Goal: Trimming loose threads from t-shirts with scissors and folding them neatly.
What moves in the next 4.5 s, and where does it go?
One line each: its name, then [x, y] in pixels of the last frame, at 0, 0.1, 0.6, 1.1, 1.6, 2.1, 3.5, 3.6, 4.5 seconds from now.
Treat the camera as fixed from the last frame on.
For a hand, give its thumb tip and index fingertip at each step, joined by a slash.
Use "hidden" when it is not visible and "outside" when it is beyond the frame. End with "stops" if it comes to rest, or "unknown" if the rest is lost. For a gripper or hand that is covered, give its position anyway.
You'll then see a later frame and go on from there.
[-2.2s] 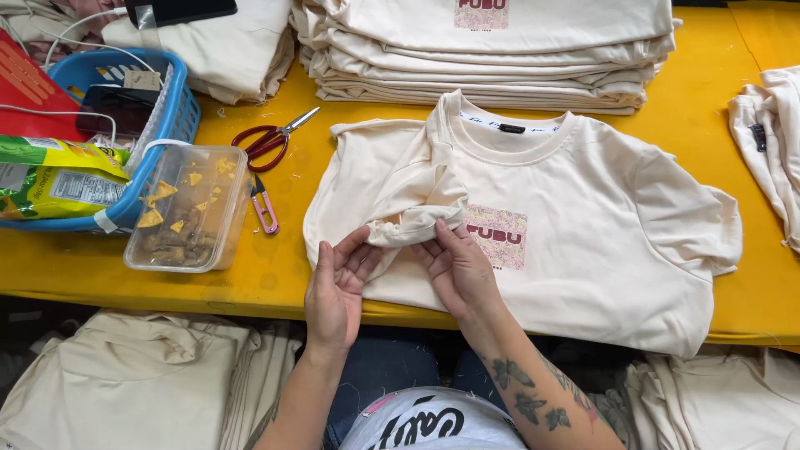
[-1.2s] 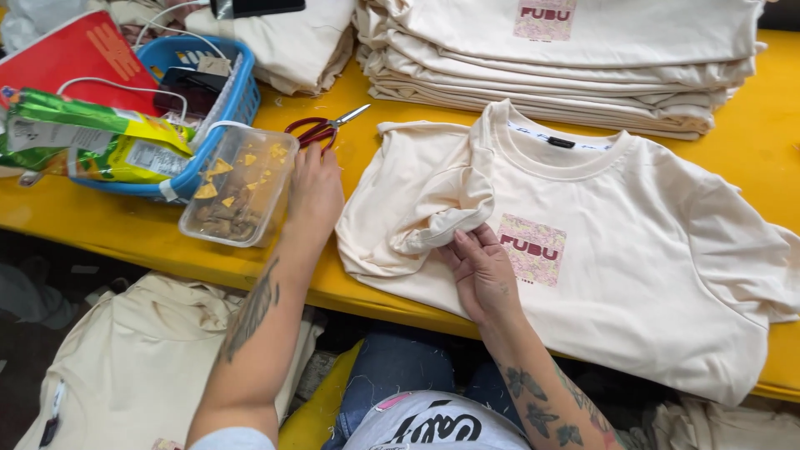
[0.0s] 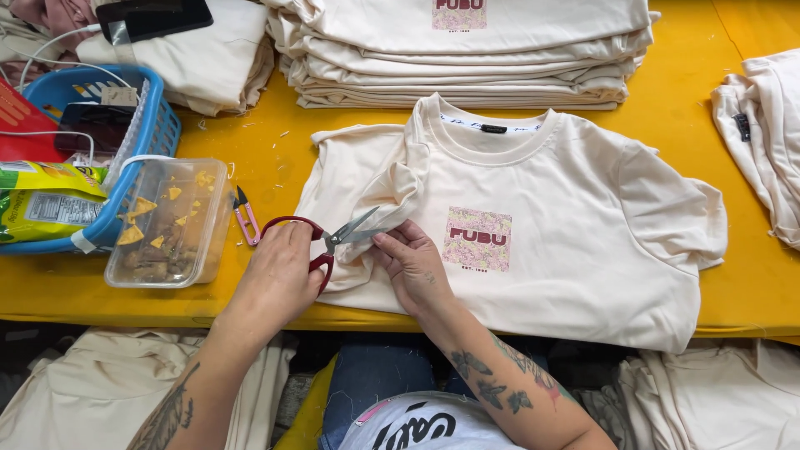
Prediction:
red-handled scissors: [329, 241] [330, 233] [340, 241] [336, 247] [333, 251] [335, 250] [341, 242] [340, 240] [348, 239]
left hand: [317, 272]/[312, 238] [325, 260]/[321, 231] [334, 269]/[330, 240] [329, 275]/[323, 245] [321, 278]/[319, 254] [315, 274]/[315, 258] [333, 269]/[326, 245] [335, 271]/[327, 245] [333, 265]/[331, 252]
right hand: [373, 234]/[380, 215] [372, 232]/[377, 213] [387, 219]/[390, 205] [382, 227]/[385, 211] [380, 229]/[382, 212] [382, 227]/[383, 212] [389, 223]/[391, 204] stops

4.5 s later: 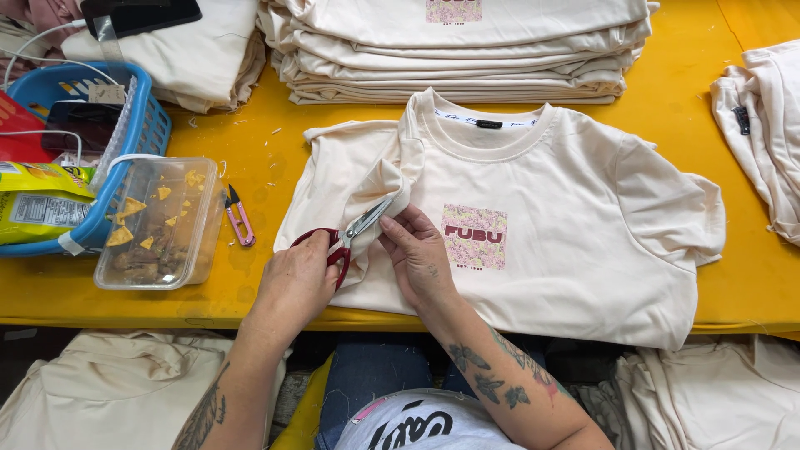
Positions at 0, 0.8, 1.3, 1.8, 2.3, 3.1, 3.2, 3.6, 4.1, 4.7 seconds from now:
red-handled scissors: [342, 239] [345, 234] [345, 232] [320, 209] [375, 228] [171, 125] [222, 128] [271, 138] stops
cream FUBU t-shirt: [496, 230] [497, 228] [496, 230] [496, 231] [494, 230] [475, 225] [475, 225] [472, 225] [473, 227] [465, 226]
left hand: [329, 265]/[327, 251] [333, 262]/[329, 245] [333, 260]/[332, 244] [319, 230]/[311, 221] [380, 242]/[368, 230] [178, 149]/[165, 138] [223, 142]/[213, 141] [244, 137]/[233, 136] [460, 169]/[459, 153] [425, 120]/[423, 103]
right hand: [384, 218]/[389, 199] [380, 221]/[388, 197] [378, 224]/[388, 197] [387, 220]/[393, 194] [414, 212]/[408, 206] [523, 195]/[521, 196] [561, 166]/[557, 169] [531, 112]/[571, 99] [566, 125]/[564, 118] [559, 138]/[563, 119]

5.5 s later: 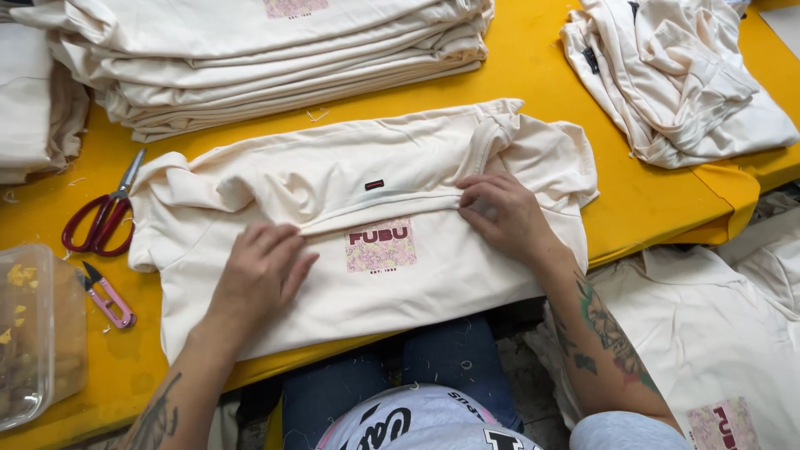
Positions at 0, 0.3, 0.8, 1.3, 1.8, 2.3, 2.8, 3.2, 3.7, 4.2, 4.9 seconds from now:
left hand: [313, 255]/[306, 240] [316, 270]/[305, 249] [315, 269]/[304, 251] [311, 271]/[304, 254] [246, 159]/[228, 152] [187, 188]/[166, 164] [156, 160]/[158, 134] [144, 168]/[152, 160] [145, 192]/[169, 192] [155, 198]/[157, 198] [155, 198]/[159, 201]
right hand: [459, 209]/[462, 204] [465, 220]/[467, 212] [453, 190]/[453, 179] [551, 96]/[559, 75] [533, 77]/[531, 79] [514, 120]/[522, 111] [506, 118]/[520, 109] [519, 118]/[523, 111] [532, 129]/[527, 123] [534, 122]/[533, 112] [536, 124]/[534, 114]

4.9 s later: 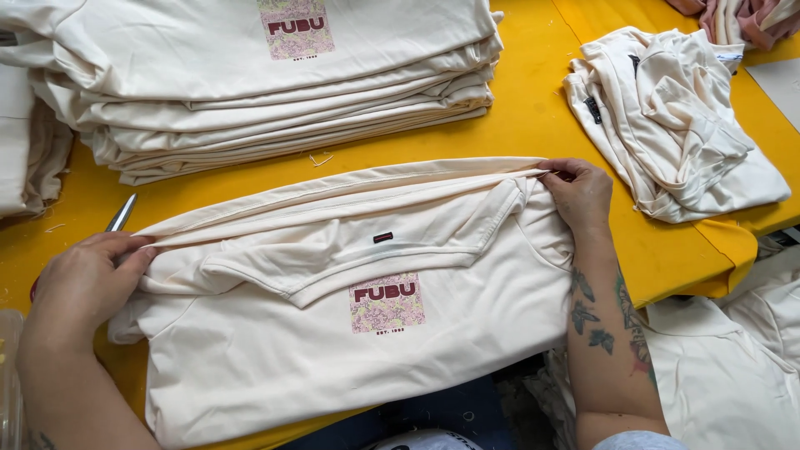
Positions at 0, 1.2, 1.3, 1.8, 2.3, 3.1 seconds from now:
left hand: [146, 250]/[150, 250] [150, 225]/[128, 213] [144, 230]/[132, 216] [138, 219]/[133, 217] stops
right hand: [543, 174]/[542, 164] [545, 179]/[530, 163] [544, 179]/[530, 162] [544, 182]/[529, 161] stops

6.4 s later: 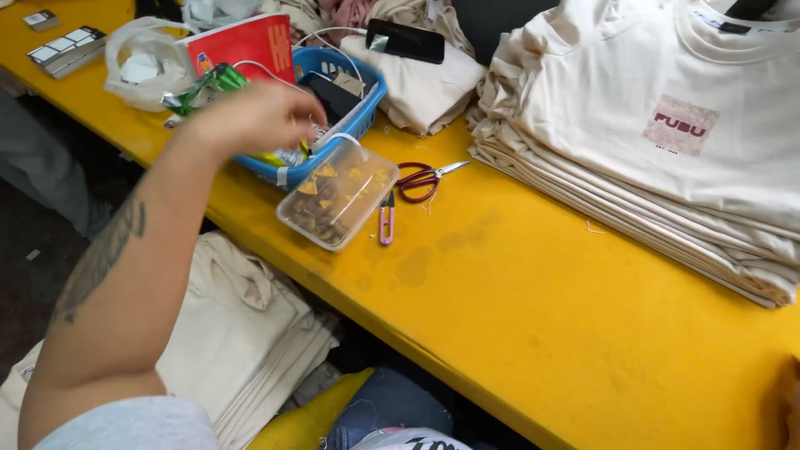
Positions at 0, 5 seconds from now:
right hand: outside/[789, 332] outside

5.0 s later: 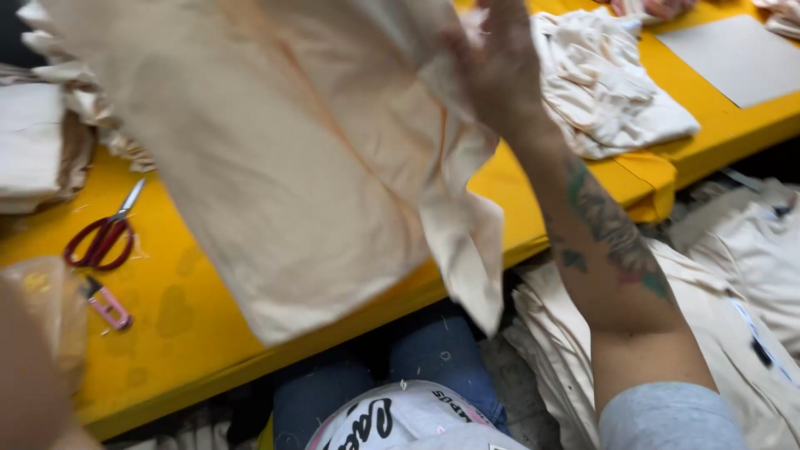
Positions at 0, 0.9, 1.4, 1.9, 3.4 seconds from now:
cream FUBU t-shirt: [319, 144] [346, 153] [345, 158] [336, 160] [334, 155]
right hand: [448, 44]/[468, 19] [549, 208]/[554, 180] [524, 193]/[531, 180] [412, 190]/[419, 188] [497, 198]/[506, 193]

